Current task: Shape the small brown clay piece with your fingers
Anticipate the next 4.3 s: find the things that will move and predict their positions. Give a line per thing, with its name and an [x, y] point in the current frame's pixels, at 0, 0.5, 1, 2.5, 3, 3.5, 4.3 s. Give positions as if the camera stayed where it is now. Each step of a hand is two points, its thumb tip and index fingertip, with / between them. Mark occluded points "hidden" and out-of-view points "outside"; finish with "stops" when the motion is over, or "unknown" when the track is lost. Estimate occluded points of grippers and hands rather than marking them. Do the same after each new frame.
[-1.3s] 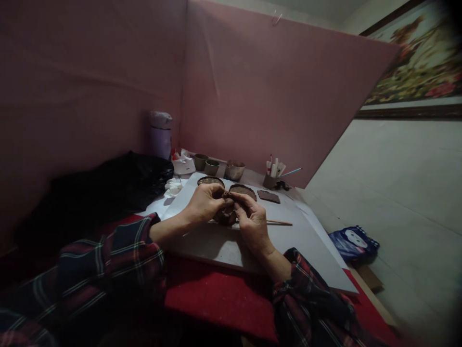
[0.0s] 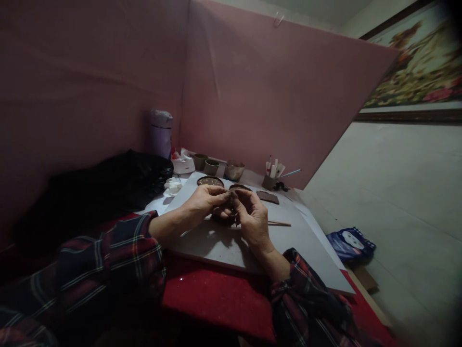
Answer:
right hand: [233, 198]/[233, 192] [239, 197]/[234, 194] [236, 201]/[229, 197] [235, 199]/[230, 194] [228, 207]/[223, 189] [239, 201]/[232, 195] [236, 200]/[231, 196]

